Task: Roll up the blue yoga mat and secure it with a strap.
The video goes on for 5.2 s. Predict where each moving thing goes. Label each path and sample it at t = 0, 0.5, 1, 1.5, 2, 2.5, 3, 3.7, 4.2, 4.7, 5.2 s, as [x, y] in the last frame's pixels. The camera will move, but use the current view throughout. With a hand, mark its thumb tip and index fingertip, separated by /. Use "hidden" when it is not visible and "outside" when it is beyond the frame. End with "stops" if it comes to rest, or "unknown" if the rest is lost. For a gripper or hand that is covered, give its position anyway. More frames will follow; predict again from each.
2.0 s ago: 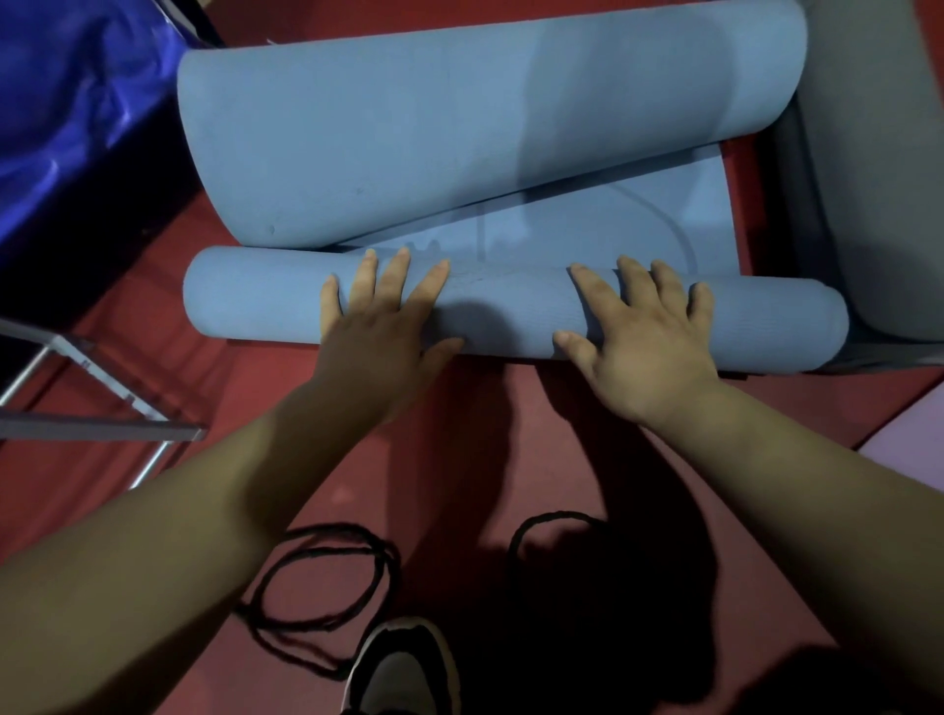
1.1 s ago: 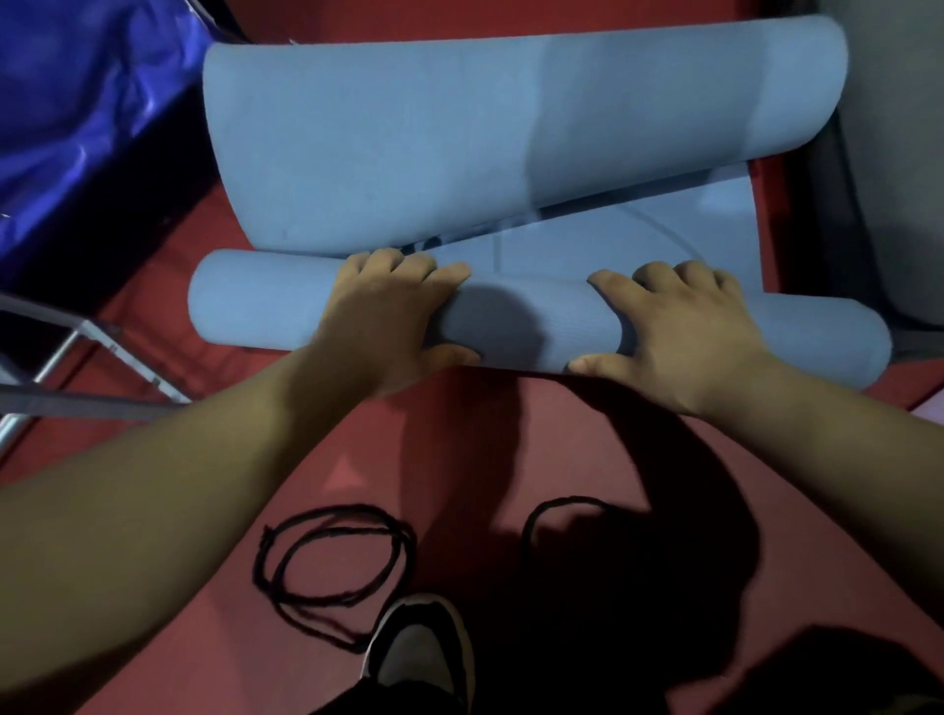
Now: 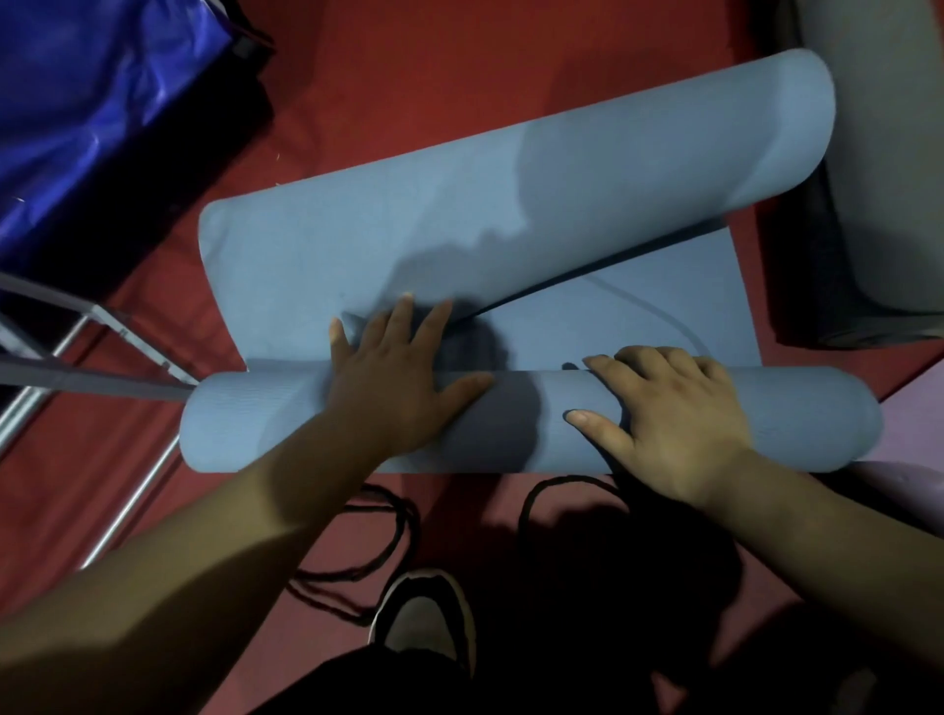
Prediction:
blue yoga mat: [524, 310] [521, 303] [520, 295] [520, 285] [521, 268] [519, 275] [517, 277] [519, 317] [520, 304] [520, 288] [519, 281]
left hand: [482, 369]/[442, 295] [478, 321]/[437, 246] [475, 319]/[434, 245] [478, 313]/[434, 243] [472, 288]/[426, 220] [480, 313]/[437, 248] [495, 388]/[472, 304] [461, 435]/[442, 339] [485, 335]/[455, 260] [490, 302]/[455, 220] [488, 298]/[451, 233]
right hand: [580, 404]/[596, 367] [582, 409]/[596, 374] [575, 354]/[591, 317] [570, 331]/[592, 296] [560, 329]/[586, 287] [557, 322]/[577, 301] [566, 380]/[583, 313] [554, 440]/[560, 362] [555, 365]/[575, 319] [552, 358]/[577, 330] [557, 304]/[585, 252]

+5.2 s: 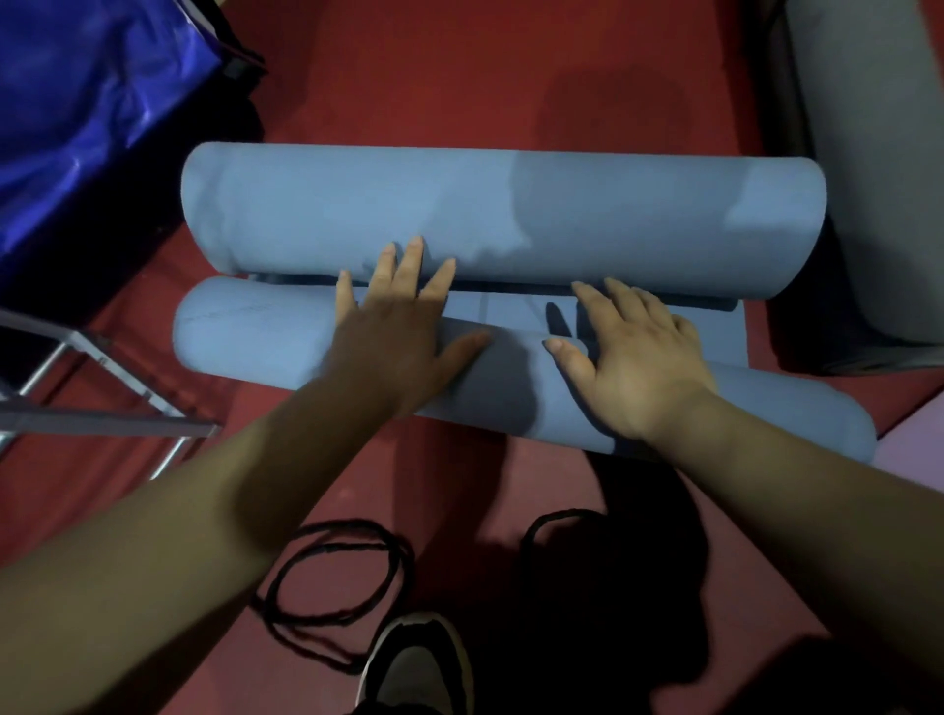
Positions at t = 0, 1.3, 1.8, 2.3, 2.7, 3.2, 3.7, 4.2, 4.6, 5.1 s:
blue yoga mat: [516, 310] [522, 276] [523, 277] [507, 363] [509, 351] [506, 335] [509, 318] [503, 308] [512, 303] [513, 298]
left hand: [484, 329]/[446, 260] [508, 356]/[479, 258] [482, 397]/[481, 302] [494, 491]/[493, 388] [497, 459]/[469, 354] [498, 380]/[465, 298] [498, 331]/[460, 262] [484, 330]/[445, 264] [486, 300]/[447, 237] [483, 290]/[444, 240]
right hand: [556, 334]/[584, 279] [562, 291]/[593, 239] [564, 289]/[594, 239] [557, 371]/[583, 308] [558, 338]/[583, 278] [565, 311]/[593, 250] [537, 325]/[561, 267] [541, 291]/[569, 232] [545, 286]/[571, 231] [549, 278]/[575, 228]

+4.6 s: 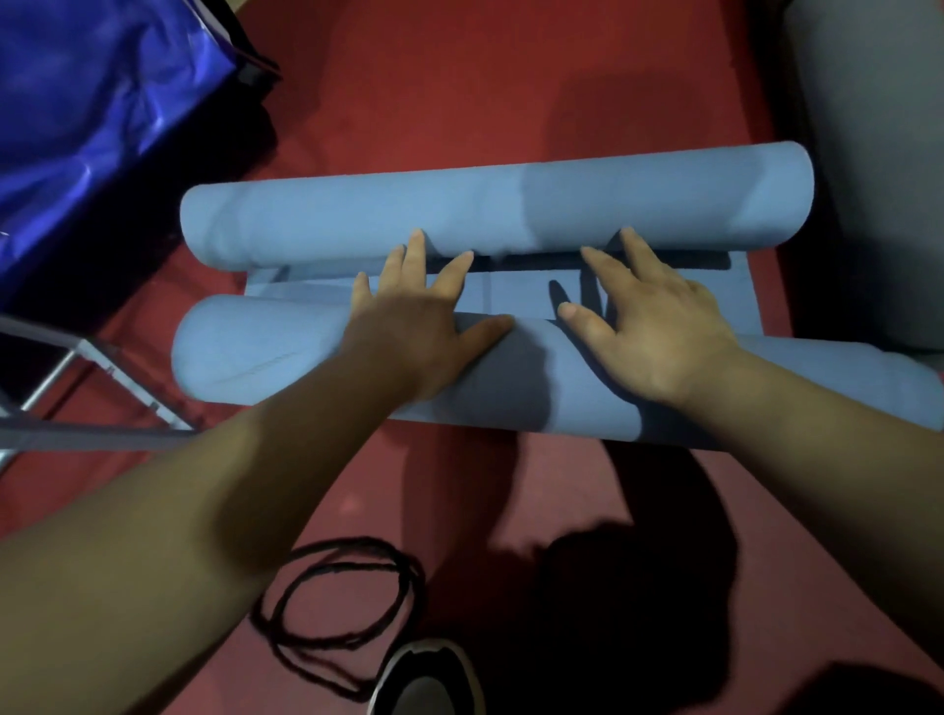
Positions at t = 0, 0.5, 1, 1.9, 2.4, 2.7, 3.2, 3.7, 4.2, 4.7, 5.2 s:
blue yoga mat: [531, 317] [532, 312] [527, 309] [509, 388] [510, 390] [515, 378] [523, 371] [527, 356] [539, 339] [548, 328] [546, 311]
left hand: [505, 315]/[464, 248] [502, 304]/[460, 251] [518, 364]/[481, 276] [466, 472]/[481, 381] [477, 461]/[485, 365] [491, 424]/[474, 325] [501, 368]/[472, 294] [520, 314]/[480, 227] [520, 283]/[478, 221] [538, 298]/[504, 229] [548, 254]/[509, 190]
right hand: [567, 301]/[593, 243] [570, 292]/[597, 239] [560, 300]/[593, 232] [554, 483]/[547, 401] [547, 403]/[561, 351] [556, 373]/[580, 312] [573, 347]/[597, 283] [580, 354]/[607, 296] [597, 299]/[635, 233] [623, 267]/[654, 216] [591, 277]/[633, 208]

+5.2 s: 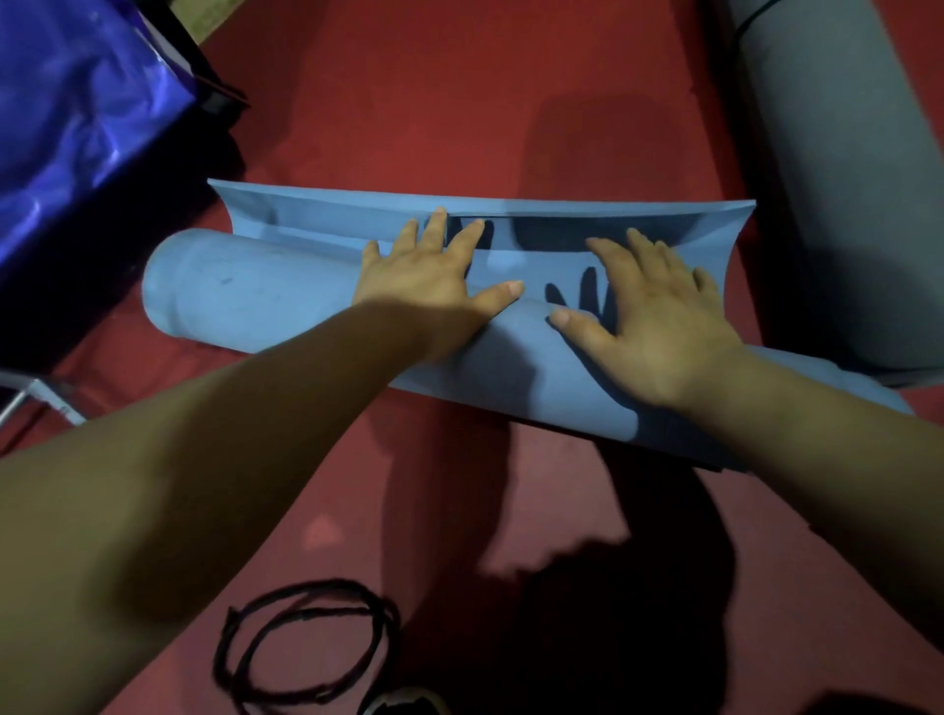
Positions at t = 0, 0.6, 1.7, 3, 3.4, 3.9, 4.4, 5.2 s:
blue yoga mat: [516, 339] [522, 338] [502, 396] [476, 370] [612, 214] hidden hidden hidden
left hand: [515, 282]/[476, 217] [488, 425]/[496, 286] [494, 422]/[442, 289] [368, 332]/[246, 342] outside unknown
right hand: [558, 306]/[599, 234] [584, 290]/[624, 215] [584, 307]/[599, 305] [538, 445]/[554, 285] [719, 390]/[846, 23] unknown

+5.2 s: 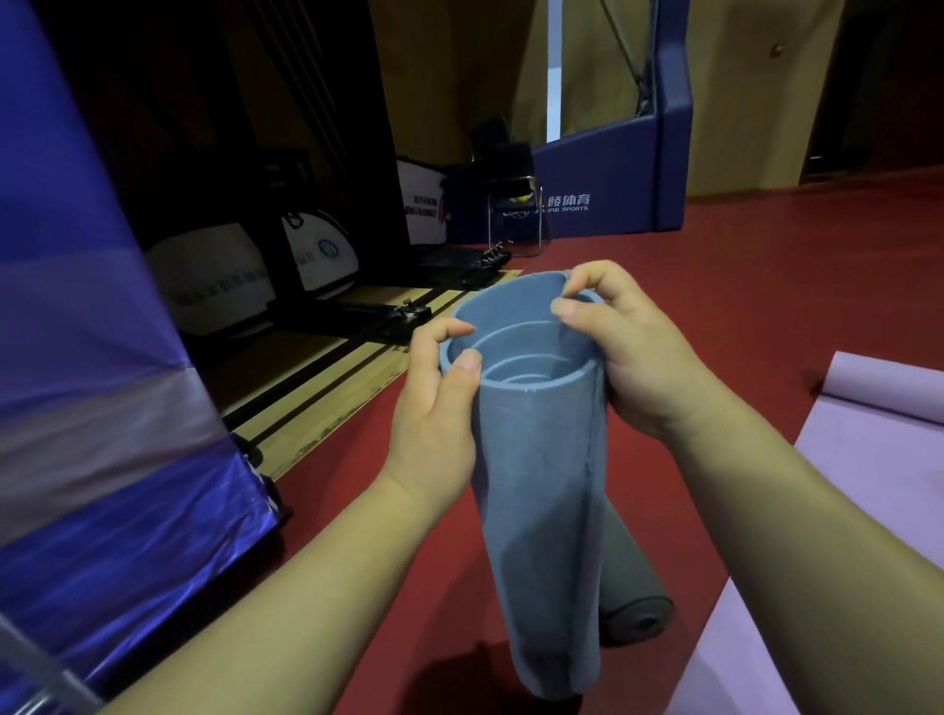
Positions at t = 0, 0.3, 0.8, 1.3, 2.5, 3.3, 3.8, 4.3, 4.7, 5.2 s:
blue yoga mat: [538, 479] [537, 507] [537, 531] [514, 472] [482, 656] [472, 613] [480, 609] [468, 657] [502, 592] [537, 592]
black elastic loop strap: outside outside outside outside outside outside [609, 655] [540, 541] [572, 491] [541, 385]
left hand: [472, 358]/[481, 331] [475, 399]/[483, 373] [492, 429]/[486, 391] [464, 419]/[462, 362] outside/[470, 709] outside/[446, 701] [479, 610]/[470, 654] [471, 538]/[452, 651] [442, 501]/[444, 496] [488, 427]/[472, 404]
right hand: [552, 310]/[564, 295] [537, 381]/[542, 354] [554, 420]/[555, 378] [537, 400]/[559, 340] outside/[533, 709] outside [608, 643]/[618, 643] [521, 538]/[515, 544] [545, 443]/[539, 448] [556, 381]/[537, 366]

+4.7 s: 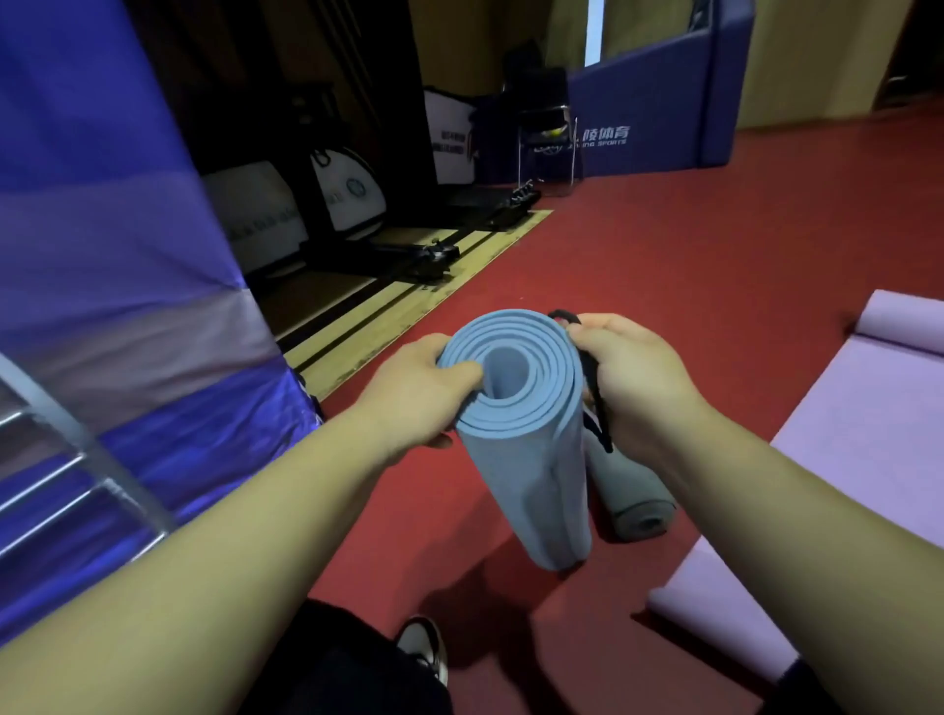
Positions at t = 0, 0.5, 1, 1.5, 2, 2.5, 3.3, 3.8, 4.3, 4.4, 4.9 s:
blue yoga mat: [524, 442] [552, 442] [553, 425] [555, 414] [541, 415] [525, 416] [499, 437] [505, 435] [448, 412] [445, 428] [453, 458]
black elastic loop strap: [587, 380] [555, 278] [547, 280] [564, 291] [549, 310] [532, 304] [501, 453] [512, 485] [450, 400] [436, 398] [431, 418]
left hand: [476, 373]/[477, 371] [516, 310]/[502, 301] [510, 286]/[505, 319] [584, 358]/[529, 282] [551, 361]/[502, 286] [540, 381]/[479, 274] [487, 495]/[458, 394] [495, 511]/[485, 437] [452, 459]/[423, 414] [451, 480]/[433, 428] [497, 513]/[501, 475]
right hand: [564, 326]/[559, 330] [576, 274]/[560, 260] [569, 275]/[561, 250] [625, 245]/[629, 251] [622, 273]/[625, 297] [596, 299]/[589, 324] [561, 444]/[563, 427] [553, 481]/[537, 425] [499, 511]/[510, 459] [501, 523]/[508, 473] [558, 533]/[556, 508]

